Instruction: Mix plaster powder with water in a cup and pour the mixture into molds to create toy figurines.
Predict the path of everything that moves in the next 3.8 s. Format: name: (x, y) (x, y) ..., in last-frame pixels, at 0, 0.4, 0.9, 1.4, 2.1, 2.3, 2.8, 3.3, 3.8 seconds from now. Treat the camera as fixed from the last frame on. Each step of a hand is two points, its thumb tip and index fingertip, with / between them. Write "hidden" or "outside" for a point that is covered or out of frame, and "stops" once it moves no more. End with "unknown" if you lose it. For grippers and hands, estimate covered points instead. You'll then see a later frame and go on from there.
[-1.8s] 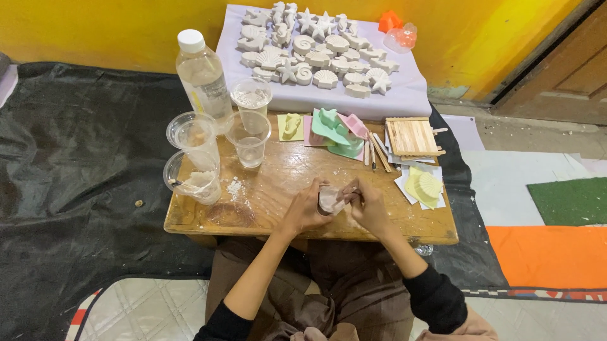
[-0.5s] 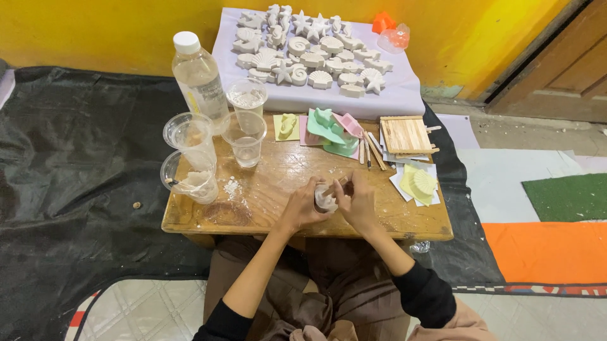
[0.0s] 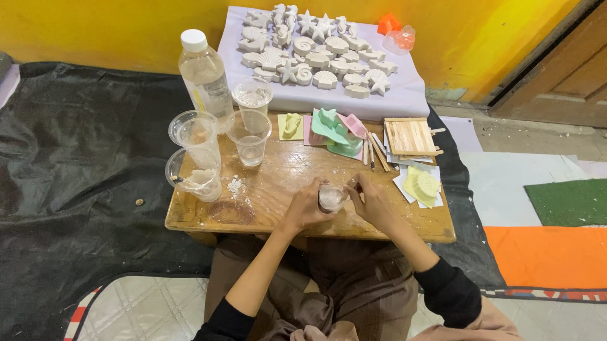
right hand: (345, 188)/(350, 189) (335, 184)/(340, 186) (344, 189)/(344, 190) (337, 183)/(334, 186) (341, 190)/(338, 192) (348, 192)/(346, 192) (343, 195)/(339, 194) (342, 187)/(338, 188) (343, 187)/(347, 187)

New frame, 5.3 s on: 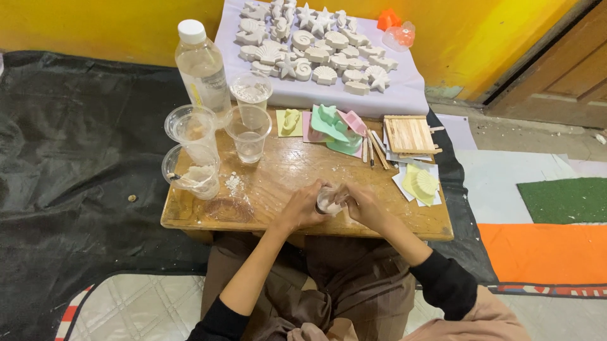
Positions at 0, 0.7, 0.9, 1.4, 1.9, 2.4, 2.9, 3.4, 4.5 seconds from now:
right hand: (344, 193)/(336, 198) (359, 194)/(352, 198) (355, 191)/(350, 196) (358, 192)/(353, 198) (353, 193)/(349, 200) (350, 195)/(346, 201) (354, 200)/(348, 205) (357, 198)/(348, 203) (358, 195)/(353, 201)

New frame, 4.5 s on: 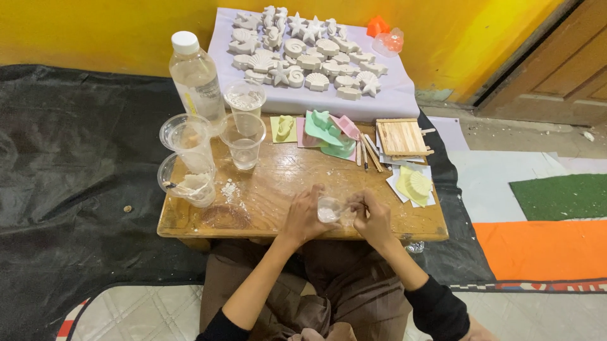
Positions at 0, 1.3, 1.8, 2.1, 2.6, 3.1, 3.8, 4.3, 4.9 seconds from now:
left hand: (337, 229)/(327, 192) (337, 223)/(319, 198) (338, 223)/(320, 200) stops
right hand: (355, 199)/(349, 205) (344, 196)/(344, 193) (333, 202)/(333, 200) (326, 210)/(328, 206) (337, 196)/(345, 200) (336, 199)/(343, 202) (333, 202)/(341, 205) (337, 210)/(344, 212) (329, 203)/(332, 209)

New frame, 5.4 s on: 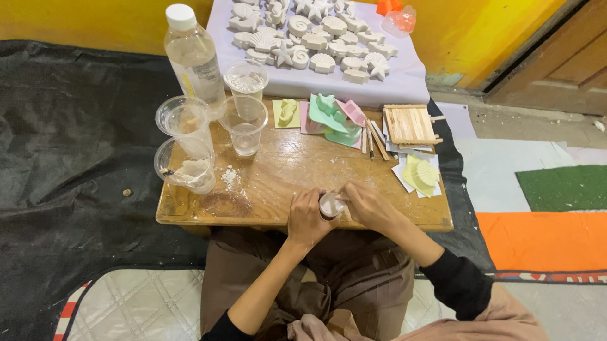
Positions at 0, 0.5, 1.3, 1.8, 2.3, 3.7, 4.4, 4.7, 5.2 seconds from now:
right hand: (345, 194)/(346, 197) (349, 191)/(355, 189) (339, 194)/(348, 197) (336, 205)/(339, 207) (338, 201)/(342, 189) (343, 196)/(336, 199) (361, 194)/(353, 202) (355, 196)/(347, 203) (343, 196)/(337, 203)

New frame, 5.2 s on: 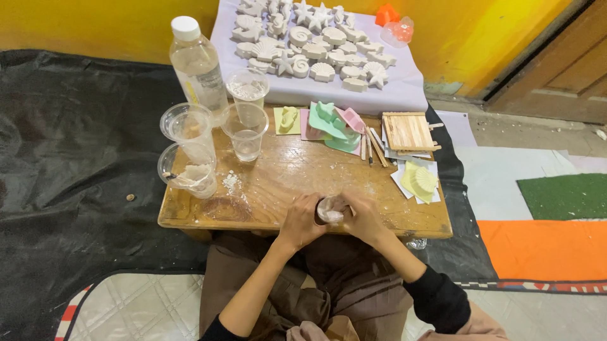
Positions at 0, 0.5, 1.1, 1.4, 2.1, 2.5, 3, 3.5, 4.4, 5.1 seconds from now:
wooden stirring stick: (338, 208) (345, 203) (340, 201) (349, 204) (342, 202) (340, 202) (350, 203) (339, 200) (335, 204) (340, 205)
right hand: (342, 202)/(336, 209) (356, 194)/(349, 202) (347, 192)/(341, 202) (357, 198)/(353, 208) (356, 201)/(346, 209) (348, 211)/(340, 197) (354, 203)/(357, 192) (343, 193)/(337, 193) (341, 195)/(326, 197) (336, 197)/(335, 202)

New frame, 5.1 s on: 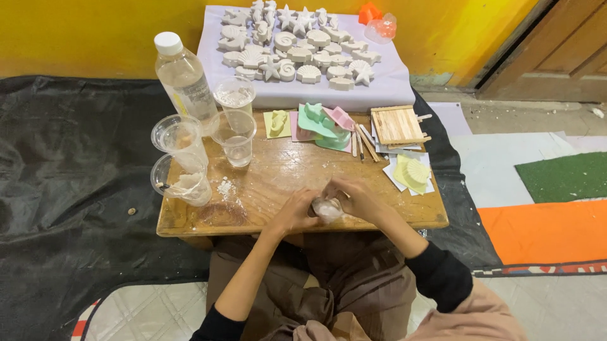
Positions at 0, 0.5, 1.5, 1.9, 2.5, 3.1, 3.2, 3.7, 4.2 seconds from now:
small clear plastic mixing cup: (327, 208) (332, 207) (326, 206) (315, 198) (311, 195) stops
wooden stirring stick: (333, 200) (335, 199) (331, 196) (322, 188) (315, 184) stops
left hand: (325, 225)/(323, 204) (325, 228)/(324, 198) (337, 219)/(325, 196) (321, 199)/(313, 187) (324, 189)/(308, 178) (326, 200)/(311, 181) (327, 199)/(312, 184) (324, 194)/(307, 182) (320, 193)/(305, 184)
right hand: (328, 192)/(328, 197) (341, 188)/(338, 198) (340, 201)/(334, 204) (336, 198)/(333, 195) (318, 202)/(313, 204) (317, 207)/(315, 217) (323, 200)/(320, 211) (328, 200)/(323, 211) (330, 198)/(325, 204)

